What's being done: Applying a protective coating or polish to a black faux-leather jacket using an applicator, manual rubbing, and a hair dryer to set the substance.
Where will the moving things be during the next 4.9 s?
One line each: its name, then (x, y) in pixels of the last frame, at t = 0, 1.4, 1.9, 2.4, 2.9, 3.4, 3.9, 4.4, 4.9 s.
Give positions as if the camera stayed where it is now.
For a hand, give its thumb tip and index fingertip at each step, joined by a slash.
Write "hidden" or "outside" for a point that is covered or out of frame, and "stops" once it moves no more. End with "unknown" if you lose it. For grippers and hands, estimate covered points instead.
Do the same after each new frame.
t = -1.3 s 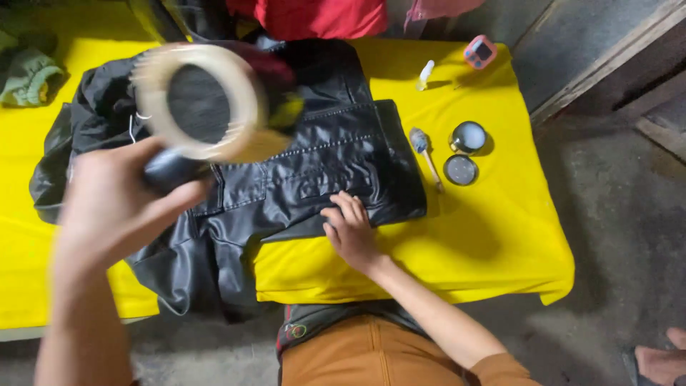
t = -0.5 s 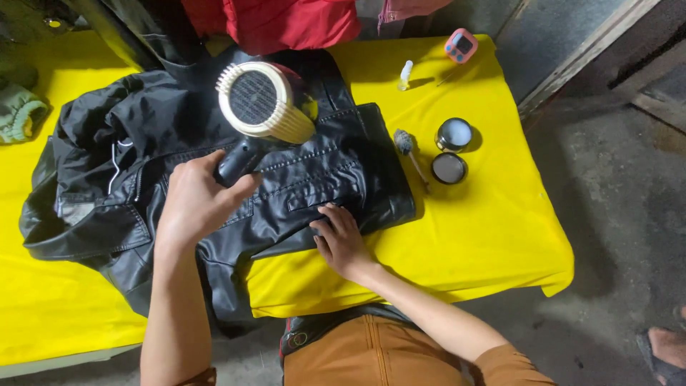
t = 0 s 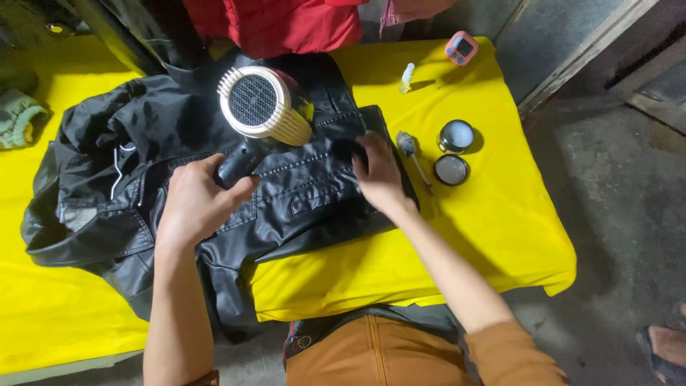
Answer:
hair dryer: (263, 113) (233, 113) (230, 114) (231, 102) (202, 114) (223, 103) (223, 102) (226, 109) (206, 117)
left hand: (250, 187)/(237, 185) (233, 188)/(220, 180) (231, 187)/(215, 184) (227, 180)/(216, 173) (209, 188)/(196, 191) (226, 180)/(208, 179) (226, 178)/(209, 177) (223, 182)/(211, 172) (212, 188)/(199, 184)
right hand: (351, 160)/(354, 142) (319, 154)/(334, 127) (317, 159)/(327, 129) (324, 158)/(336, 130) (272, 189)/(272, 158) (283, 174)/(296, 141) (311, 157)/(329, 123) (292, 165)/(303, 133) (298, 161)/(312, 129)

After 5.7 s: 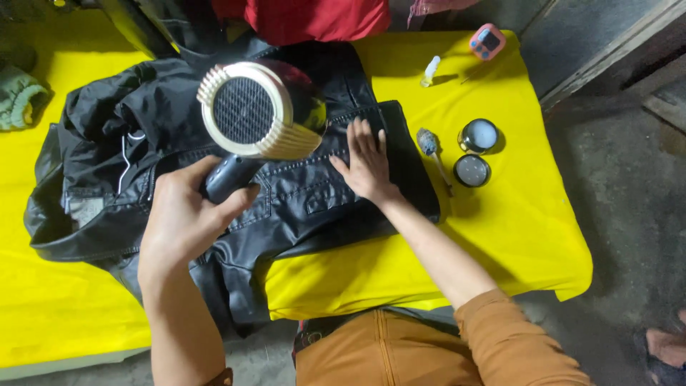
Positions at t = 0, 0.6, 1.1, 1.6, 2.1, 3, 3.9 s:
hair dryer: (258, 116) (278, 113) (258, 113) (253, 109) (252, 114) (210, 126) (255, 126)
left hand: (251, 190)/(238, 184) (263, 191)/(249, 179) (247, 195)/(234, 180) (249, 189)/(235, 173) (246, 192)/(231, 179) (242, 196)/(222, 184) (266, 172)/(271, 181)
right hand: (332, 156)/(347, 123) (350, 143)/(369, 114) (322, 171)/(338, 140) (313, 161)/(326, 127) (323, 157)/(336, 127) (348, 158)/(368, 129) (350, 156)/(366, 133)

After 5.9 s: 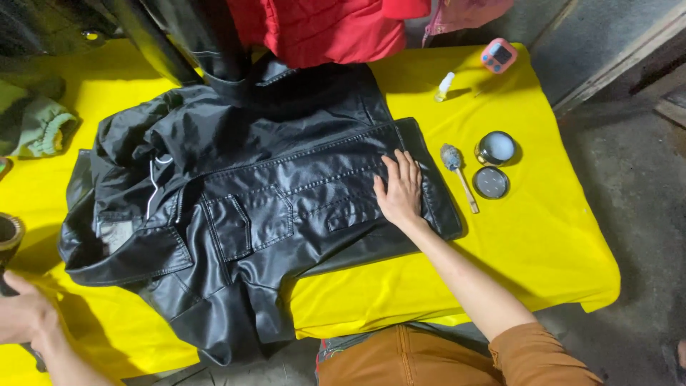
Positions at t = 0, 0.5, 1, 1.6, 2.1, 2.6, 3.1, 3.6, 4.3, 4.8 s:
black faux-leather jacket: (255, 198) (255, 198) (255, 198) (255, 198) (256, 195) (264, 197) (268, 196) (270, 198) (259, 199) (262, 196)
right hand: (376, 176)/(382, 158) (377, 175)/(384, 157) (376, 176)/(384, 156) (397, 172)/(400, 146) (391, 150)/(395, 128) (428, 123)/(424, 125) (431, 136)/(428, 145) (424, 132)/(412, 145) (442, 135)/(426, 138) (444, 135)/(424, 135)

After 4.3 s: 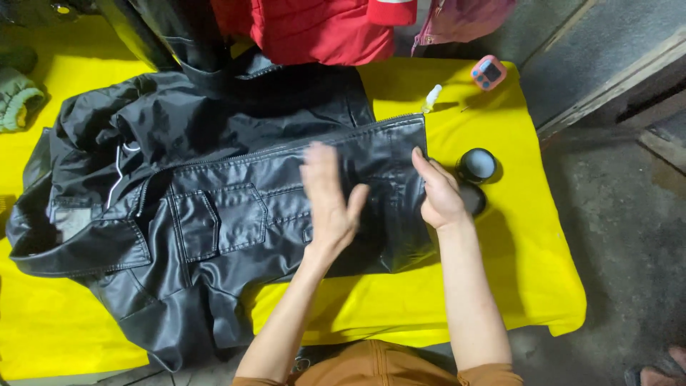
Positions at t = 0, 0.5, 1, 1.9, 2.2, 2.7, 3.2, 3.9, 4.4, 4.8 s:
black faux-leather jacket: (223, 198) (227, 196) (228, 191) (230, 192) (227, 190) (228, 185) (228, 188) (227, 184) (237, 185) (228, 191)
left hand: (365, 186)/(329, 149) (389, 203)/(361, 162) (392, 204)/(355, 149) (314, 159)/(292, 129) (301, 155)/(293, 154) (303, 163)/(297, 152) (375, 174)/(366, 136) (291, 153)/(289, 163) (302, 140)/(294, 140) (381, 175)/(356, 135)
right hand: (424, 146)/(407, 148) (426, 146)/(407, 145) (413, 158)/(393, 151) (431, 141)/(413, 145) (400, 134)/(416, 115) (375, 137)/(391, 101) (397, 133)/(407, 118) (420, 138)/(418, 117) (420, 136)/(423, 116) (400, 131)/(399, 125)

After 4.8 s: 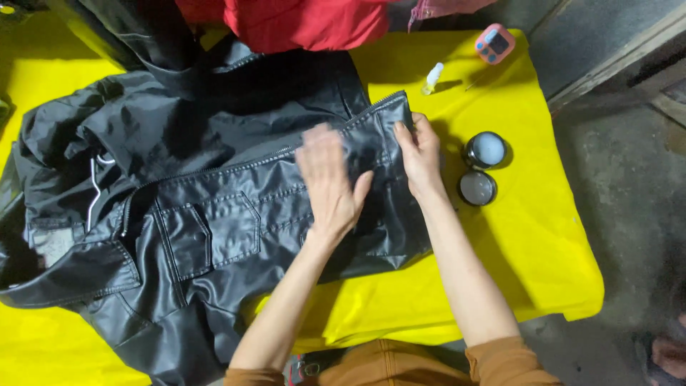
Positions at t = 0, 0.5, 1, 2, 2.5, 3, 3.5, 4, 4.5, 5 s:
left hand: (379, 172)/(349, 129) (376, 178)/(364, 141) (371, 169)/(354, 132) (284, 176)/(269, 163) (294, 148)/(287, 152) (292, 147)/(285, 149) (291, 147)/(283, 148) (331, 182)/(314, 155) (331, 190)/(305, 153) (313, 185)/(302, 153)
right hand: (398, 120)/(397, 112) (391, 124)/(396, 118) (394, 124)/(398, 118) (428, 128)/(427, 116) (309, 165)/(319, 127) (307, 179)/(322, 141) (330, 166)/(350, 131) (386, 143)/(400, 113) (324, 182)/(337, 144) (318, 184)/(324, 149)

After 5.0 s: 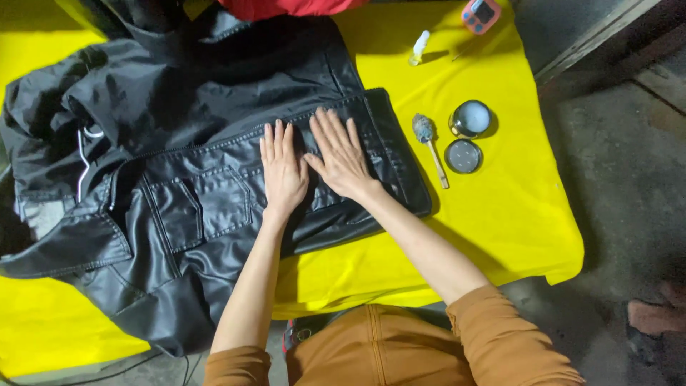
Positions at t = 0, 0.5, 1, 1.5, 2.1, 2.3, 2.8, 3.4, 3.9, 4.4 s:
left hand: (303, 157)/(291, 125) (303, 158)/(291, 125) (303, 156)/(292, 126) (292, 156)/(284, 122) (299, 161)/(302, 136) (305, 154)/(303, 133) (358, 129)/(352, 103) (332, 135)/(319, 106) (240, 162)/(220, 138) (223, 145)/(211, 141)
right hand: (308, 156)/(313, 120) (314, 152)/(315, 118) (322, 144)/(335, 109) (304, 149)/(310, 118) (344, 150)/(364, 116) (346, 153)/(370, 121) (352, 158)/(374, 122) (349, 150)/(374, 120) (347, 150)/(371, 122) (353, 145)/(376, 118)

